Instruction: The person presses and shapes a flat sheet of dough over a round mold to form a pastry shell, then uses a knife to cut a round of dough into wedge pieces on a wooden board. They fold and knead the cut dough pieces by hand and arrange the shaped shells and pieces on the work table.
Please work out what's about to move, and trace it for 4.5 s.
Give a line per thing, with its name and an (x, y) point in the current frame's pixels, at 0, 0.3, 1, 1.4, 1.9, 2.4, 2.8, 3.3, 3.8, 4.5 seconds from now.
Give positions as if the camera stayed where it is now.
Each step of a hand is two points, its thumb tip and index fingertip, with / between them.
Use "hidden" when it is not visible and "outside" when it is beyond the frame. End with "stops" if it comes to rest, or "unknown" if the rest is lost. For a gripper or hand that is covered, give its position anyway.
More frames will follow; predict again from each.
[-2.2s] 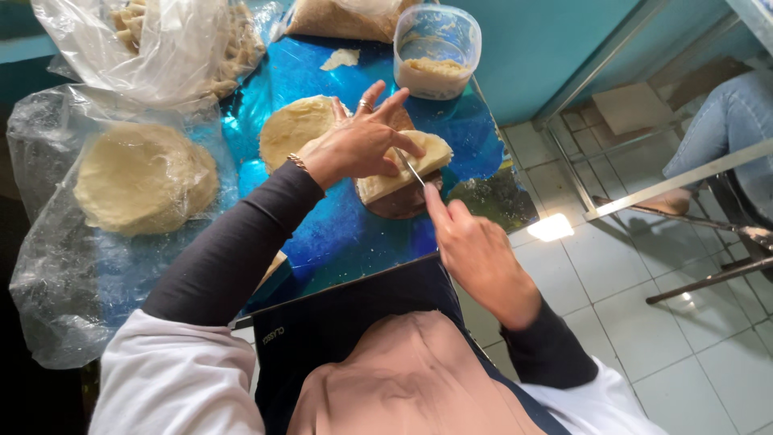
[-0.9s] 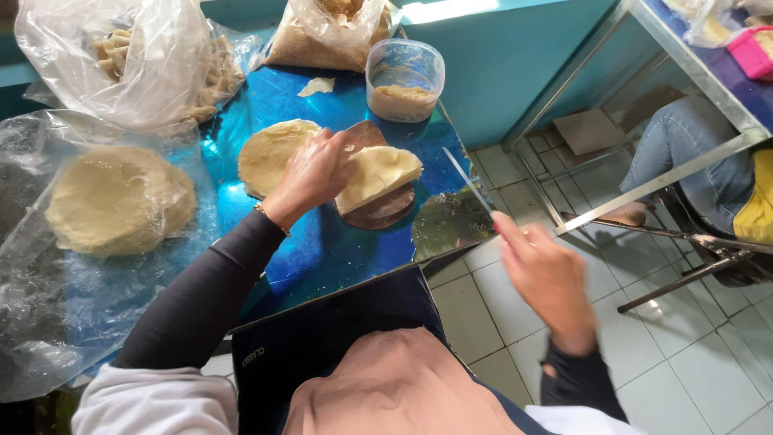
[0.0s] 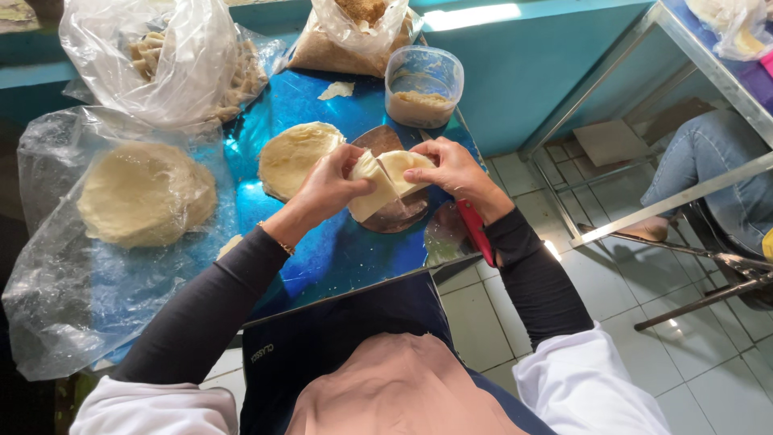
cut stack of pastry sheets: (389, 179) (377, 184) (368, 256) (365, 250) (350, 283) (334, 264) (288, 199) (280, 220) (244, 232) (241, 231)
wedge stack of pastry sheets: (228, 248) (228, 248) (228, 248) (228, 248) (228, 248) (228, 248) (274, 251) (271, 267) (257, 268) (233, 278)
thick stack of pastry sheets: (297, 158) (297, 158) (297, 158) (297, 158) (297, 158) (297, 158) (297, 158) (297, 158) (297, 158) (316, 161)
left hand: (373, 185)/(366, 156) (358, 190)/(355, 168) (391, 205)/(400, 207) (373, 181)/(398, 200) (381, 299)/(358, 204) (302, 303)/(263, 266) (287, 249)/(250, 233) (279, 248)/(240, 241) (261, 253)/(232, 226) (308, 152)/(283, 142)
right hand: (405, 177)/(410, 157) (414, 173)/(422, 157) (390, 255)/(365, 233) (381, 248)/(361, 231) (390, 281)/(362, 203) (374, 249)/(366, 209) (321, 186)/(334, 158) (314, 204)/(317, 182) (277, 217)/(276, 191) (321, 144)/(340, 129)

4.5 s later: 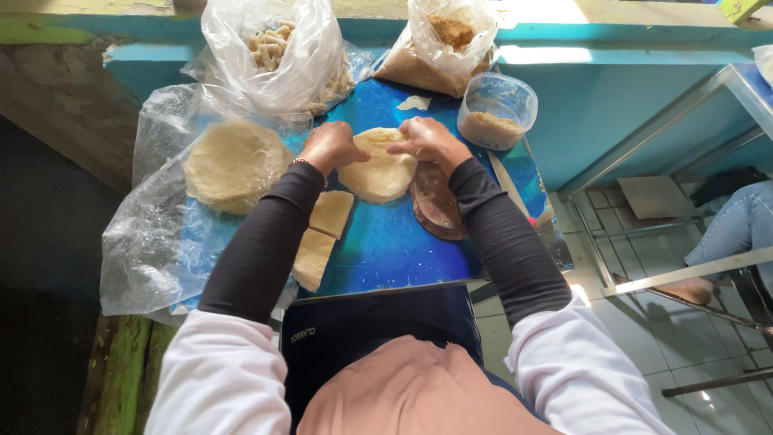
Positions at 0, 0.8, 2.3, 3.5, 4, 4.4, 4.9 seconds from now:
red-handled knife: (513, 196) hidden (520, 211) (469, 188) (479, 181) (473, 177) (472, 172)
thick stack of pastry sheets: (378, 166) (387, 149) (450, 184) (450, 184) (439, 191) (437, 194) (436, 185)
left hand: (370, 156)/(347, 144) (369, 144)/(367, 123) (410, 183)/(423, 169) (382, 170)/(391, 159) (417, 179)/(449, 163) (415, 201)/(449, 173) (416, 197)/(451, 168)
right hand: (383, 151)/(401, 141) (394, 155)/(381, 129) (505, 246)/(523, 225) (468, 244)/(461, 205) (471, 240)/(460, 199) (467, 232)/(458, 193) (458, 218)/(451, 178)

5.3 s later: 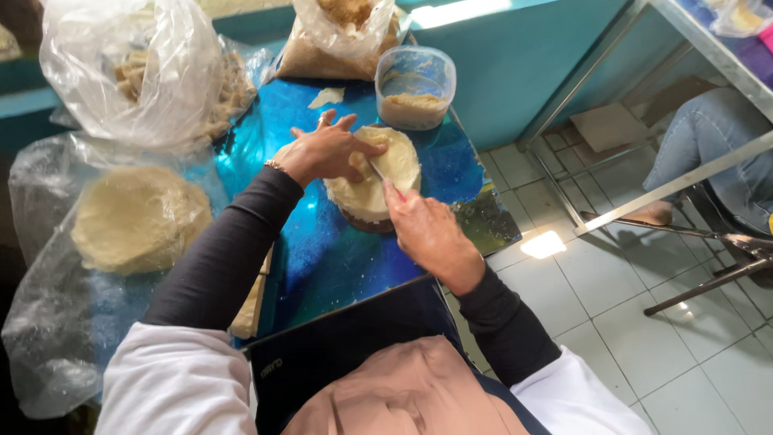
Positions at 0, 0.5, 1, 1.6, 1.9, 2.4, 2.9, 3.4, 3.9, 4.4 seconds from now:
red-handled knife: (382, 178) (414, 221) (467, 215) (400, 196) (379, 170) (497, 266) (458, 186) (459, 194) (461, 204) (462, 218)
thick stack of pastry sheets: (374, 173) (385, 179) (386, 177) (382, 177) (385, 175) (384, 170) (386, 183) (388, 173) (394, 177) (394, 177)
cut stack of pastry sheets: hidden hidden hidden hidden hidden hidden hidden (352, 199) (260, 149) (287, 166)
left hand: (357, 188)/(387, 149) (366, 189)/(394, 151) (371, 169)/(384, 134) (355, 157)/(340, 149) (360, 157)/(346, 149) (360, 151)/(344, 147) (361, 180)/(339, 171) (355, 187)/(328, 153) (294, 124)/(217, 34) (281, 160)/(269, 149)
right hand: (411, 215)/(395, 177) (459, 278)/(436, 233) (494, 265)/(484, 219) (422, 231)/(411, 195) (408, 204)/(390, 170) (537, 308)/(514, 262) (465, 219)/(461, 191) (380, 210)/(363, 127) (282, 121)/(264, 88) (315, 140)/(317, 122)

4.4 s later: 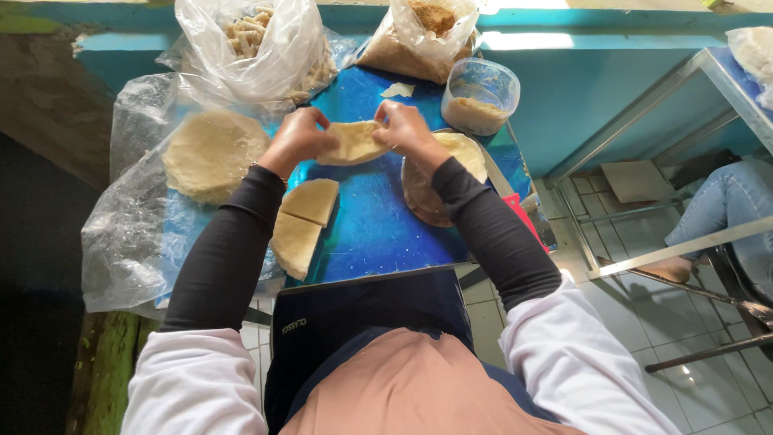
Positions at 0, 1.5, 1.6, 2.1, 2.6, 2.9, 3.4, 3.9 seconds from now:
red-handled knife: (508, 196) (508, 196) (508, 196) (508, 196) (558, 210) (465, 178) (453, 176) (445, 163)
thick stack of pastry sheets: (463, 155) (475, 164) (471, 159) (433, 171) (431, 175) stops
left hand: (335, 143)/(325, 131) (454, 158)/(466, 119) (443, 162)/(444, 129) (410, 186)/(394, 166) (402, 173)/(394, 159) (399, 178)/(395, 164) (414, 153)/(430, 140) (408, 187)/(442, 167)
right hand: (370, 131)/(375, 115) (481, 179)/(475, 168) (482, 164)/(475, 157) (465, 168)/(479, 151) (540, 237)/(545, 211) (455, 230)/(459, 188) (447, 232)/(445, 190) (444, 210)/(440, 170)

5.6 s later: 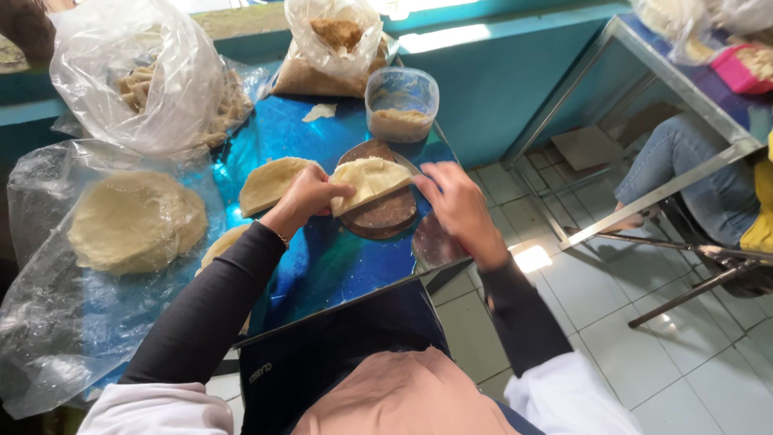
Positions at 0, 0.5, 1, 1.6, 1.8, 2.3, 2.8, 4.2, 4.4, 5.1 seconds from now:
red-handled knife: (447, 207) (441, 213) (441, 213) (441, 213) (441, 213) (441, 213) (441, 213) hidden hidden (420, 207)
thick stack of pastry sheets: (370, 181) (371, 181) (368, 197) (333, 200) (310, 175) (330, 210) (325, 211) (281, 200) stops
cut stack of pastry sheets: (273, 184) (273, 184) (273, 184) (273, 184) (287, 179) (305, 174) (304, 165) (371, 181) (374, 182) (371, 188)
left hand: (352, 189)/(337, 195) (355, 190)/(347, 179) (352, 170)/(357, 175) (333, 174)/(349, 174) (323, 200)/(330, 154) (308, 185)/(279, 159) (304, 167)/(288, 131) (359, 195)/(345, 165) (358, 199)/(342, 170) (356, 163)/(379, 146)
right hand: (415, 183)/(421, 169) (392, 172)/(399, 159) (372, 190)/(363, 176) (335, 191)/(331, 167) (323, 188)/(310, 123) (345, 201)/(347, 179) (336, 202)/(336, 178) (389, 168)/(390, 153) (402, 175)/(411, 159) (436, 240)/(437, 203)

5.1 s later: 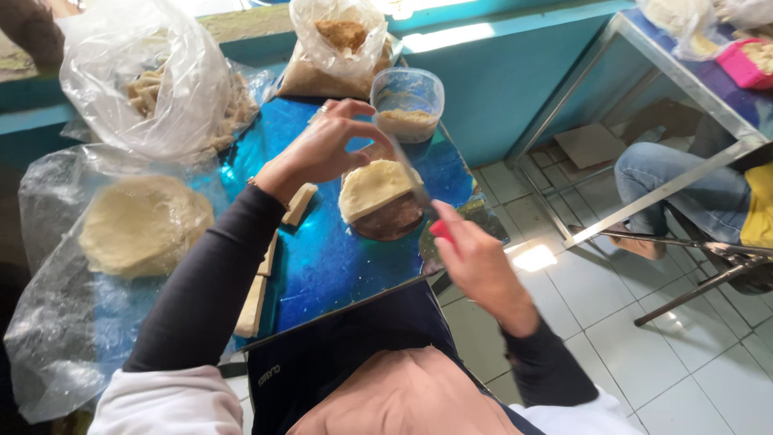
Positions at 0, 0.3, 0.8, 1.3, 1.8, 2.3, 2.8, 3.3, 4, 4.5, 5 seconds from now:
red-handled knife: (428, 208) (392, 192) (390, 194) (378, 180) (390, 195) (471, 208) (455, 220) stops
cut stack of pastry sheets: (377, 188) (381, 190) (385, 189) (376, 182) (383, 184) (379, 182) (376, 182) (379, 176) (366, 197) (358, 212) (338, 160)
left hand: (362, 164)/(384, 146) (360, 191)/(397, 166) (363, 209)/(399, 179) (357, 198)/(390, 172) (364, 198)/(398, 171) (366, 174)/(354, 152) (372, 183)/(348, 180) (365, 179)/(352, 167) (360, 168)/(379, 157) (339, 137)/(380, 160) (341, 188)/(330, 69)
right hand: (443, 241)/(443, 203) (405, 236)/(403, 198) (405, 237)/(402, 201) (398, 211)/(387, 177) (415, 234)/(403, 198) (478, 239)/(476, 210) (396, 162)/(405, 152) (404, 167)/(408, 156) (369, 194)/(347, 176) (362, 208)/(341, 203) (346, 175)/(320, 109)

